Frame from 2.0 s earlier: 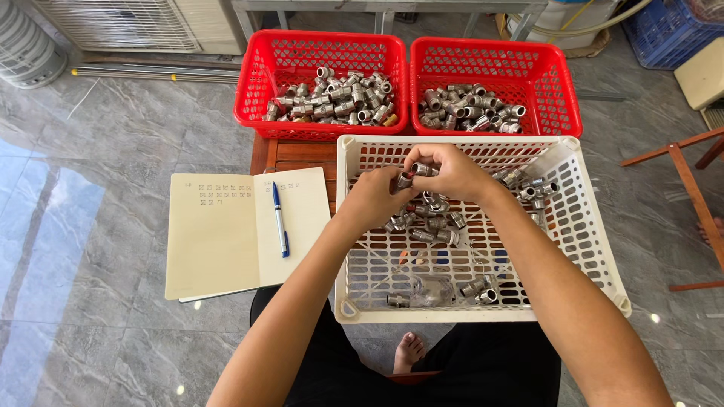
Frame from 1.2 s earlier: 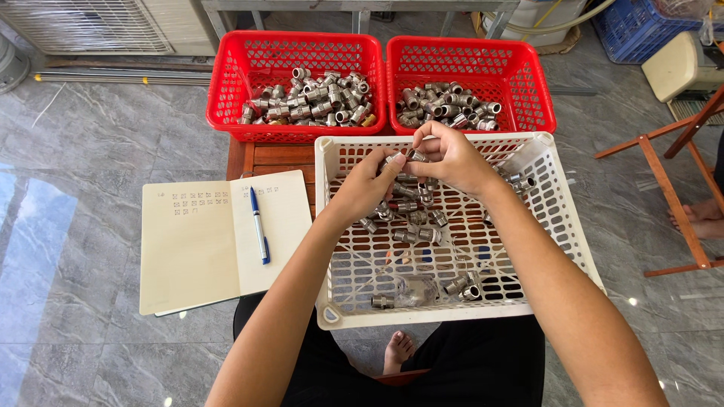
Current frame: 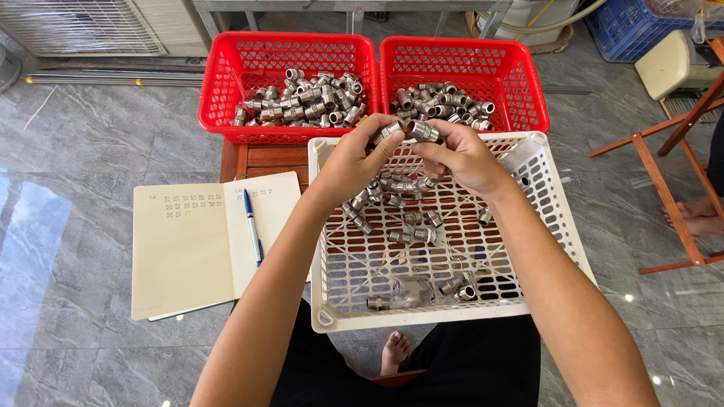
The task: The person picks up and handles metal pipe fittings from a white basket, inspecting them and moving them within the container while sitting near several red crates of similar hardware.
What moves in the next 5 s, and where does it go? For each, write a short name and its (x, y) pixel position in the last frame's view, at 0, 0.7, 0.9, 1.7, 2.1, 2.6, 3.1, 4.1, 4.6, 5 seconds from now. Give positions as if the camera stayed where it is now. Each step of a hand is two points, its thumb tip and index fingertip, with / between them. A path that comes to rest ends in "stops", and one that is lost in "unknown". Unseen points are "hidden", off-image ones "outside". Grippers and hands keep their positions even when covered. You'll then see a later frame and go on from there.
metal pipe fittings strung on a red cord: (398, 181) (391, 169) (387, 165) (419, 147) (425, 136) (419, 126) (417, 155) (420, 175) (420, 185) (415, 181)
left hand: (399, 132)/(402, 124) (408, 140)/(408, 115) (401, 137)/(400, 124) (372, 130)/(371, 133) (374, 97)/(375, 101) (363, 60)/(378, 56) (382, 95)/(389, 119) (393, 167)/(413, 161) (399, 194)/(416, 180) (378, 168)/(400, 156)
right hand: (414, 147)/(407, 137) (412, 122)/(403, 103) (410, 113)/(401, 85) (473, 70)/(466, 39) (498, 52)/(496, 17) (500, 54)/(495, 12) (487, 95)/(477, 83) (456, 143)/(434, 127) (467, 137)/(438, 138) (458, 130)/(432, 125)

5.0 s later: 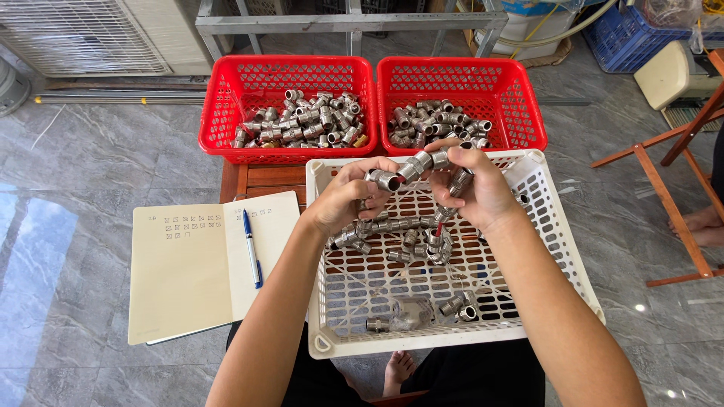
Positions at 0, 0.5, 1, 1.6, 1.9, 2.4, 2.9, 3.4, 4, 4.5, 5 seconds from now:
left hand: (374, 192)/(396, 179) (366, 195)/(391, 179) (368, 202)/(388, 181) (365, 205)/(389, 186) (363, 202)/(388, 187) (367, 203)/(390, 190) (379, 212)/(395, 196) (391, 201)/(400, 187) (406, 195)/(424, 182) (401, 188)/(418, 188) (410, 166)/(422, 188)
right hand: (453, 153)/(428, 147) (436, 175)/(421, 160) (424, 189)/(421, 164) (422, 190)/(419, 167) (421, 191)/(421, 168) (423, 191)/(420, 170) (429, 188)/(417, 173) (441, 179)/(438, 158) (444, 156)/(440, 152) (432, 157)/(432, 160) (418, 173)/(424, 156)

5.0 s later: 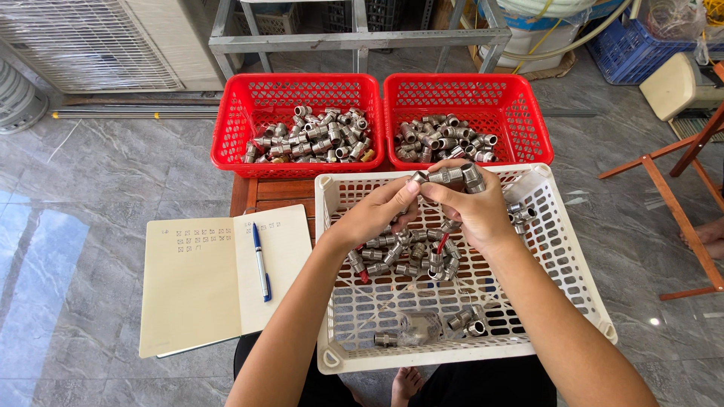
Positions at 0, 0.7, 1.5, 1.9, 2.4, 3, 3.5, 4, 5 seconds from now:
left hand: (417, 182)/(429, 203) (402, 186)/(421, 186) (407, 186)/(412, 199) (410, 190)/(411, 202) (398, 175)/(407, 197) (399, 169)/(412, 206) (414, 187)/(419, 200) (423, 191)/(424, 178) (403, 181)/(406, 174)
right hand: (425, 188)/(431, 171) (426, 192)/(430, 169) (429, 197)/(434, 174) (418, 205)/(432, 177) (442, 197)/(438, 174) (447, 170)/(433, 166) (452, 159)/(437, 165) (440, 167)/(430, 176) (433, 185)/(414, 201)

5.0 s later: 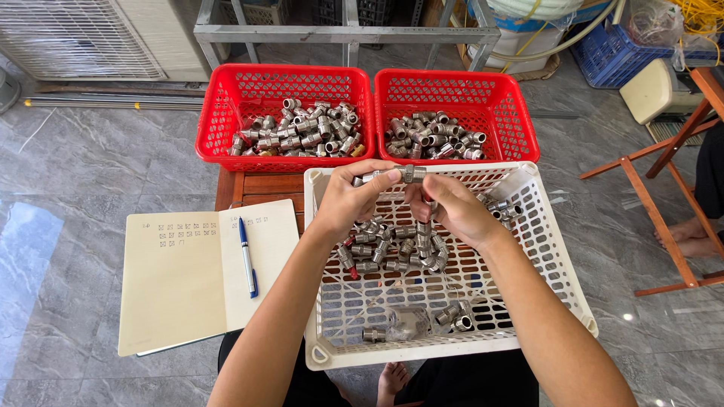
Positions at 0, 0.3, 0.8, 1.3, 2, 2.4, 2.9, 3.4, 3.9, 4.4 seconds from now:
metal pipe fittings strung on a red cord: (398, 224) (399, 224) (398, 225) (399, 225) (397, 225) (394, 219) (388, 219) (387, 216) (385, 210) (383, 207)
left hand: (396, 176)/(399, 169) (390, 170)/(393, 166) (392, 166)/(404, 174) (390, 163)/(399, 170) (383, 161)/(387, 165) (385, 155)/(393, 171) (378, 151)/(386, 167) (370, 145)/(382, 165) (359, 141)/(388, 157) (355, 139)/(397, 153)
right hand: (425, 181)/(405, 197) (424, 213)/(400, 188) (423, 192)/(407, 159) (425, 190)/(414, 159) (406, 190)/(408, 164) (397, 193)/(410, 169) (407, 221)/(402, 182) (404, 216)/(401, 190) (404, 200)/(406, 174) (393, 197)/(403, 179)

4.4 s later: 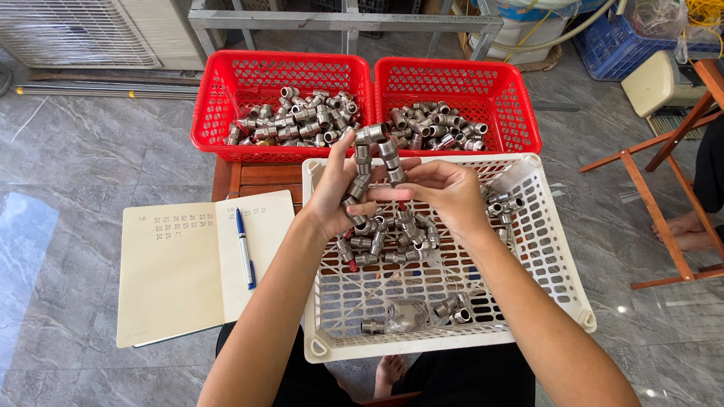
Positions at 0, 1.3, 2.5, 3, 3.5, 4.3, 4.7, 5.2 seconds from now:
metal pipe fittings strung on a red cord: (382, 199) (364, 190) (367, 178) (372, 174) (376, 174) (364, 178) (368, 191) (386, 190)
left hand: (354, 128)/(397, 144) (319, 118)/(373, 130) (311, 94)/(377, 103) (335, 89)/(397, 115) (338, 87)/(405, 112) (298, 95)/(356, 103) (297, 123)/(350, 120) (333, 130)/(379, 135)
right hand: (393, 189)/(403, 171) (380, 240)/(373, 213) (408, 213)/(399, 185) (398, 206)/(384, 182) (393, 221)/(376, 189) (411, 200)/(395, 189) (425, 174)/(397, 171) (454, 151)/(424, 160)

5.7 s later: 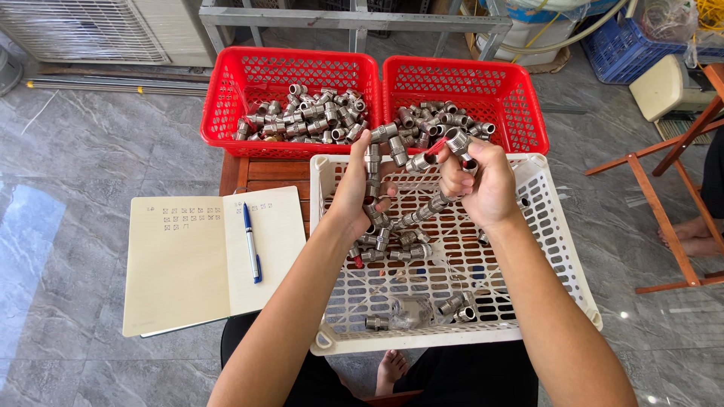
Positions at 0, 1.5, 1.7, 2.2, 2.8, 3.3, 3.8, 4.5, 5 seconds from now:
left hand: (365, 132)/(395, 145) (374, 134)/(394, 142) (370, 132)/(390, 141) (350, 126)/(378, 131) (403, 142)/(414, 140) (400, 138)/(408, 129) (392, 156)/(407, 143) (405, 157)/(400, 133) (394, 145)/(405, 135)
right hand: (470, 148)/(437, 156) (480, 151)/(446, 162) (479, 150)/(445, 161) (471, 153)/(444, 170) (415, 173)/(412, 182) (412, 175)/(412, 192) (417, 165)/(415, 160) (427, 156)/(422, 155) (419, 165)/(415, 164)

